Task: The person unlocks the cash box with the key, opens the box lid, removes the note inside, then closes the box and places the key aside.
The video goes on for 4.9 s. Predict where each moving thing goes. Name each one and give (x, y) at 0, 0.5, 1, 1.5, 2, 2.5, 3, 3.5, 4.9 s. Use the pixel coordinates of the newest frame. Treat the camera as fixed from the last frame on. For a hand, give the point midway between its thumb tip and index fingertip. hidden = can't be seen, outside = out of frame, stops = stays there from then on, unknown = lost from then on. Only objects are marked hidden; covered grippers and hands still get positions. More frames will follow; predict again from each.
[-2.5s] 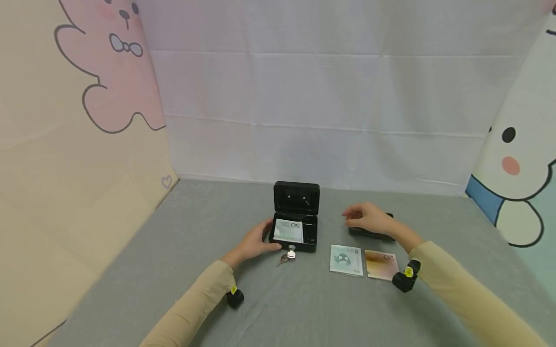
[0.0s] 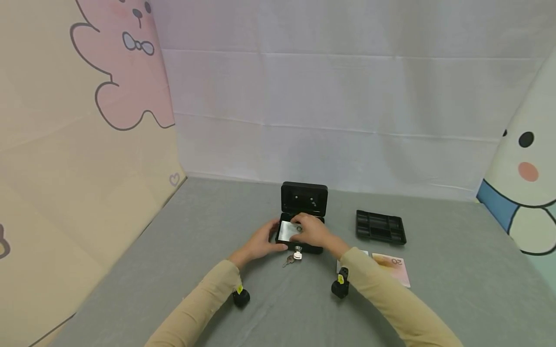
green 50 banknote: (292, 232) (294, 233) (307, 225) (332, 221) (372, 234) (413, 258) (441, 266) (437, 275) (435, 275)
right hand: (289, 231) (294, 224) (306, 213) (329, 208) (369, 221) (412, 242) (435, 251) (431, 260) (397, 231)

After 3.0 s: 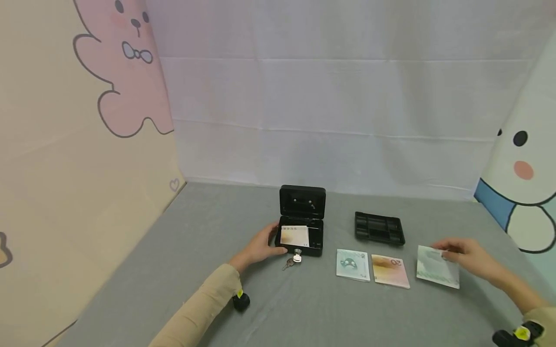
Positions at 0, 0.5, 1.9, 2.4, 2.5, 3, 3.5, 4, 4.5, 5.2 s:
green 50 banknote: (438, 267) (433, 276) (428, 275) stops
right hand: (434, 252) (430, 262) (395, 232) (345, 217) (335, 218) (302, 225) (292, 230) (294, 231) (296, 228) (296, 225)

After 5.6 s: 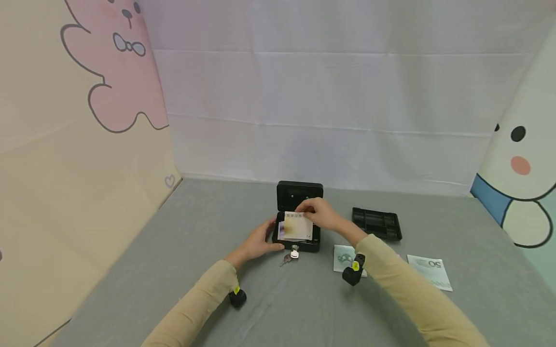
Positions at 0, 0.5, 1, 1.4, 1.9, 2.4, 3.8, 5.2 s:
pale orange banknote: (298, 226) (322, 222) (366, 228) (414, 242) (451, 263) (468, 271) (471, 277) (470, 277)
right hand: (299, 214) (322, 209) (365, 214) (412, 228) (447, 247) (463, 256) (466, 259) (320, 224)

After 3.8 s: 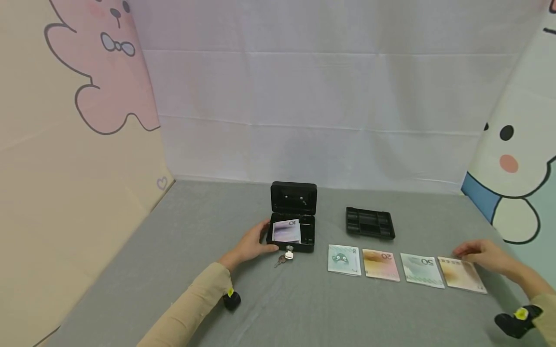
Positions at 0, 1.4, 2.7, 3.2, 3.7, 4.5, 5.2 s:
purple 10 banknote: (287, 230) (287, 230) (284, 231) (287, 222) (310, 218) (347, 259) (348, 293)
right hand: (458, 256) (314, 224) (294, 225) (298, 214) (320, 210) (359, 249) (359, 285)

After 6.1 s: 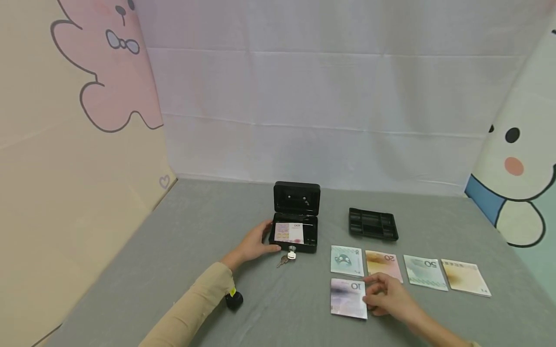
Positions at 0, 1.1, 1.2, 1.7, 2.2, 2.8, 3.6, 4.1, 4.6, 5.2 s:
pink 100 banknote: (289, 232) (289, 232) (289, 232) (289, 232) (289, 232) (287, 233) (288, 231) (291, 231) (296, 221) (322, 223)
right hand: (361, 291) (328, 222) (320, 219) (290, 218) (285, 223) (285, 230) (287, 227) (290, 220) (297, 207) (323, 207)

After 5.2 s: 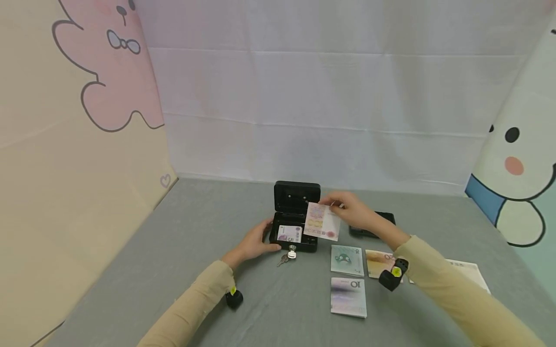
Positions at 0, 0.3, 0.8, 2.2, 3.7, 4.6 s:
pink 100 banknote: (322, 222) (342, 229) (375, 255) (392, 301) (387, 306) (387, 306)
right hand: (323, 206) (343, 214) (375, 238) (384, 283) (340, 233) (287, 227)

